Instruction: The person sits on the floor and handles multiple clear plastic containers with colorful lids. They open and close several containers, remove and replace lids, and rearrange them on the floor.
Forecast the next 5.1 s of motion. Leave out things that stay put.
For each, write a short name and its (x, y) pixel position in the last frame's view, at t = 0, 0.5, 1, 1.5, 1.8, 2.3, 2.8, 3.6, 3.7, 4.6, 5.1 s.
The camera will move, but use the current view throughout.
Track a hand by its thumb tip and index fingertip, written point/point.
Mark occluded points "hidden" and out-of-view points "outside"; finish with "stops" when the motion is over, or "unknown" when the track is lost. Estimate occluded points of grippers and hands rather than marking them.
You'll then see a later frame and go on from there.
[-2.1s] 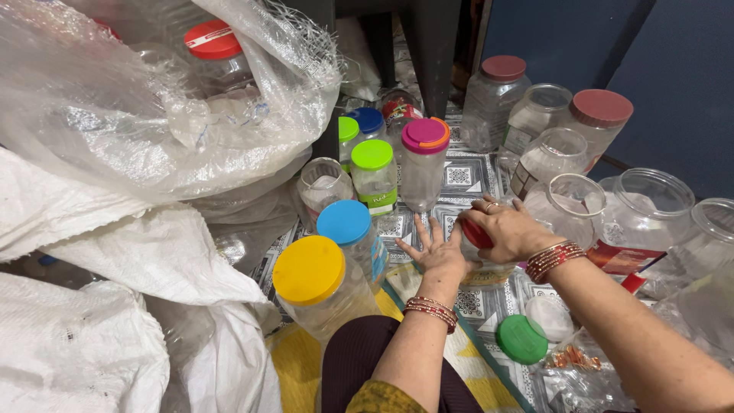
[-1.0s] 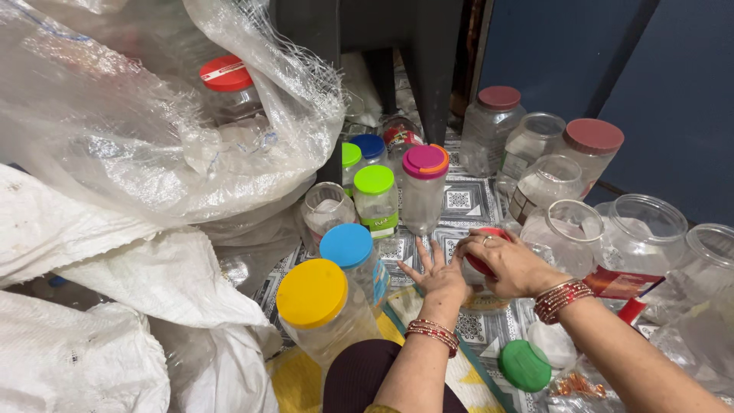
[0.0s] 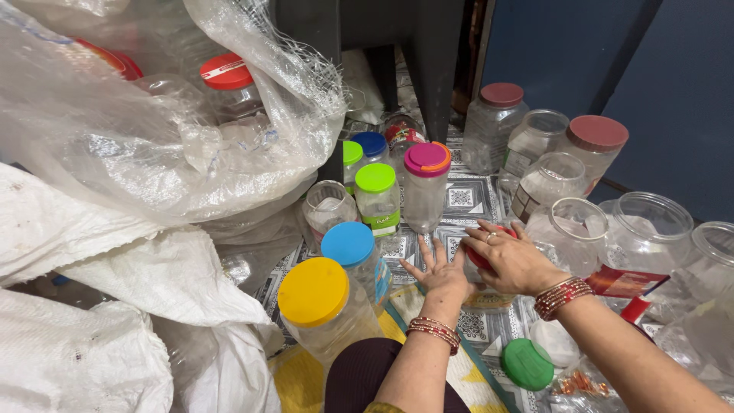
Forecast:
left hand: (481, 292)/(459, 246) (479, 293)/(459, 248) (479, 294)/(465, 242) (483, 293)/(465, 241) (478, 290)/(467, 239) (479, 287)/(465, 239) (479, 281)/(466, 238) (477, 280)/(466, 237) (478, 281)/(466, 238) (480, 280)/(464, 238) (472, 280)/(464, 238)

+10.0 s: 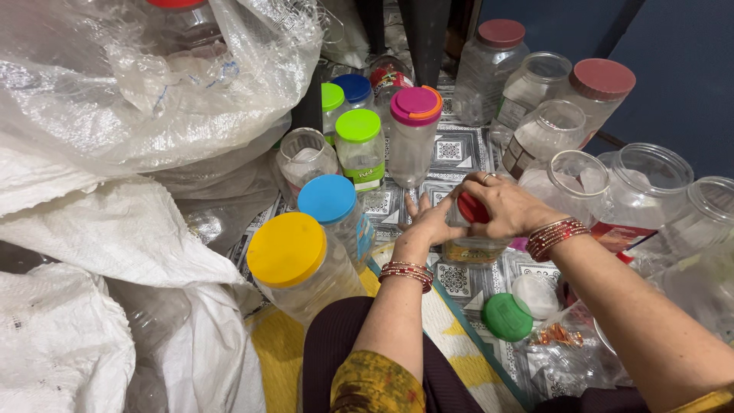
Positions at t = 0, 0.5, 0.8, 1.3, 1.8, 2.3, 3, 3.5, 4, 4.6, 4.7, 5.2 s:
right hand: (477, 231)/(460, 189) (476, 233)/(460, 188) (480, 235)/(460, 186) (483, 235)/(458, 190) (486, 237)/(458, 189) (474, 236)/(453, 187) (478, 234)/(462, 191) (484, 239)/(460, 189) (496, 243)/(462, 189) (491, 242)/(463, 188) (483, 240)/(462, 185) (474, 240)/(463, 192)

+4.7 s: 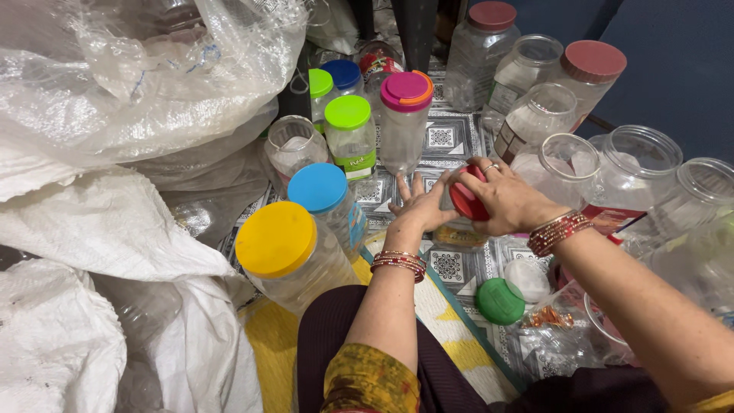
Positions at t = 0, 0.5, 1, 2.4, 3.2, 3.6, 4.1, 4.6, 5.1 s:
red plastic lid: (473, 193) (475, 194) (489, 187) (479, 170) (481, 145) (491, 130) (490, 117) (483, 118) (468, 148)
clear jar with yellow-orange label: (461, 221) (462, 216) (469, 213) (463, 204) (465, 177) (470, 160) (471, 149) (467, 148) (475, 144)
right hand: (476, 228)/(455, 172) (467, 228)/(456, 179) (492, 216)/(482, 183) (479, 205)/(470, 174) (464, 188)/(447, 166) (456, 169)/(451, 143) (474, 160)/(464, 115) (460, 134)/(459, 108) (457, 170)/(448, 138)

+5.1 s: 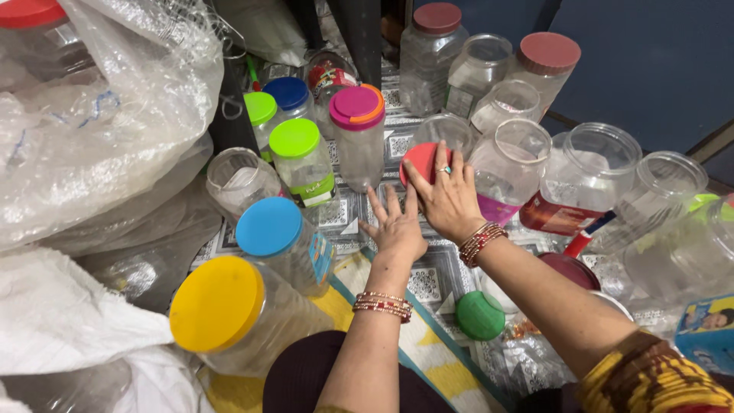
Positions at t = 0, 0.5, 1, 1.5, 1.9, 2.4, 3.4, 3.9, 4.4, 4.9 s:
red plastic lid: (428, 168) (444, 206) (479, 229) (489, 240) (490, 249) (490, 260) hidden hidden (488, 274) (485, 270)
left hand: (419, 242)/(409, 184) (432, 235)/(432, 192) (460, 271)/(464, 219) (462, 277)/(475, 229) (462, 283)/(482, 233) (469, 279)/(486, 229) (478, 279)/(481, 237) (476, 279)/(479, 234) (473, 286)/(476, 231) (471, 284)/(472, 232)
right hand: (419, 191)/(405, 158) (441, 239)/(436, 195) (467, 263)/(477, 220) (476, 267)/(484, 230) (478, 274)/(482, 234) (492, 269)/(498, 234) (474, 290)/(491, 245) (471, 287)/(484, 242) stops

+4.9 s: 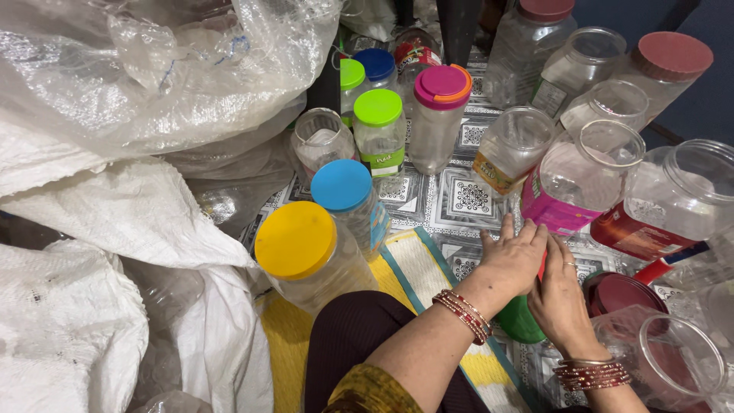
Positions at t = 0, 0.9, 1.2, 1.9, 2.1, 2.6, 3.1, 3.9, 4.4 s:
clear jar with lime-green lid and green label: (380, 132) (380, 132) (380, 132) (380, 132) (380, 132) (380, 132) (380, 124) (396, 136) (408, 150)
left hand: (529, 273)/(541, 223) (516, 259)/(527, 212) (510, 250)/(514, 202) (486, 210)/(488, 174) (479, 201)/(479, 167) (457, 177)/(452, 150) (406, 145)/(391, 124) (415, 155)/(391, 124) (421, 162)/(406, 138)
right hand: (528, 276)/(550, 230) (523, 264)/(539, 224) (517, 252)/(527, 209) (482, 225)/(502, 176) (476, 219)/(492, 169) (448, 195)/(462, 148) (397, 152)/(392, 109) (397, 163)/(390, 127) (423, 156)/(422, 140)

